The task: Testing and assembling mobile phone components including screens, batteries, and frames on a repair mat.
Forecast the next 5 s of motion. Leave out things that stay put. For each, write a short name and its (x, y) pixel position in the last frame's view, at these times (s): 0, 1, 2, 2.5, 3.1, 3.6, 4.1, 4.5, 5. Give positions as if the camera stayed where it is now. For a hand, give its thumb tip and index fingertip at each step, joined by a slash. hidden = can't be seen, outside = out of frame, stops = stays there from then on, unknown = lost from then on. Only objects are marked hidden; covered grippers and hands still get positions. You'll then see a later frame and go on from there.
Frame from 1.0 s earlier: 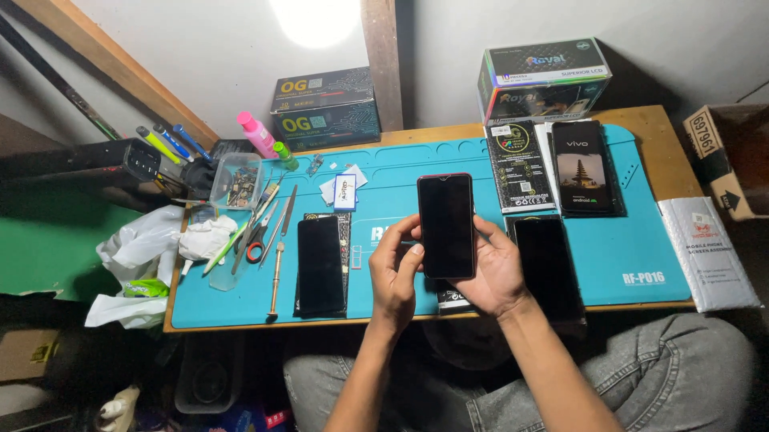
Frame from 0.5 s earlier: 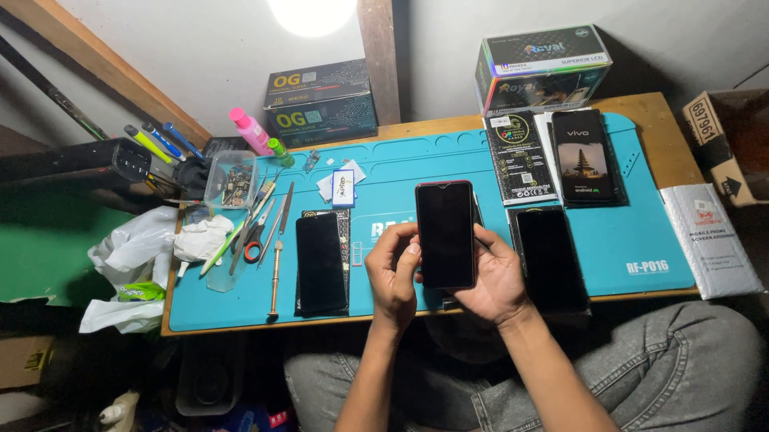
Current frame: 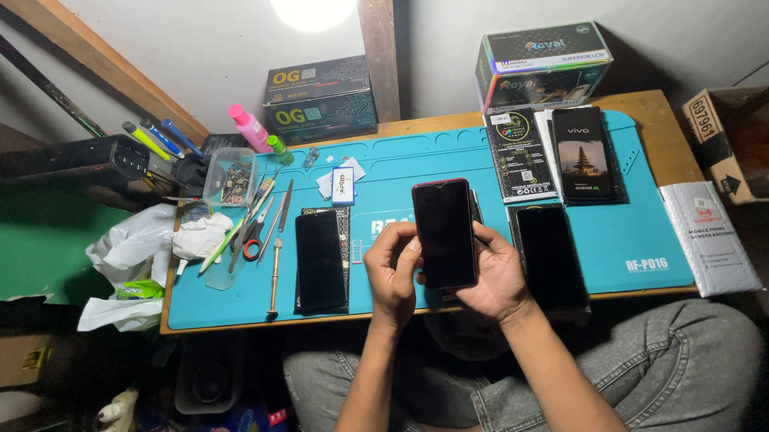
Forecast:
red-framed Vivo smartphone: (445, 233) (444, 235) (446, 234) (445, 234) (445, 232) (445, 233) (451, 242) stops

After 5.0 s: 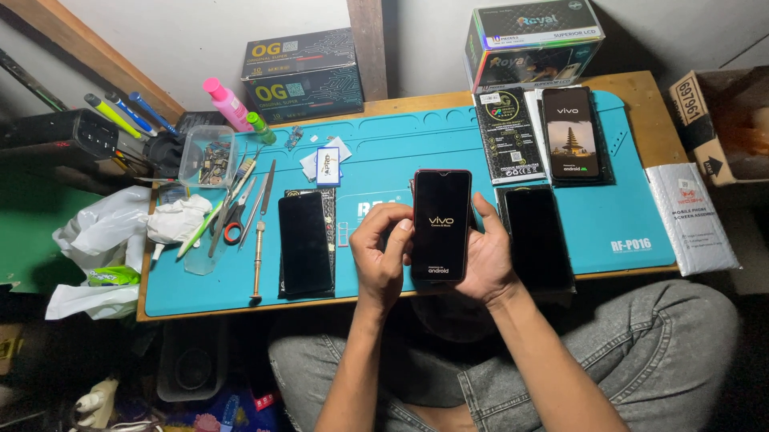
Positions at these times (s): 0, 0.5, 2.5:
red-framed Vivo smartphone: (441, 226) (440, 227) (454, 210)
left hand: (405, 217)/(418, 216) (406, 217)/(420, 216) (389, 368)/(407, 349)
right hand: (478, 196)/(428, 200) (474, 196)/(427, 202) (491, 194)/(435, 185)

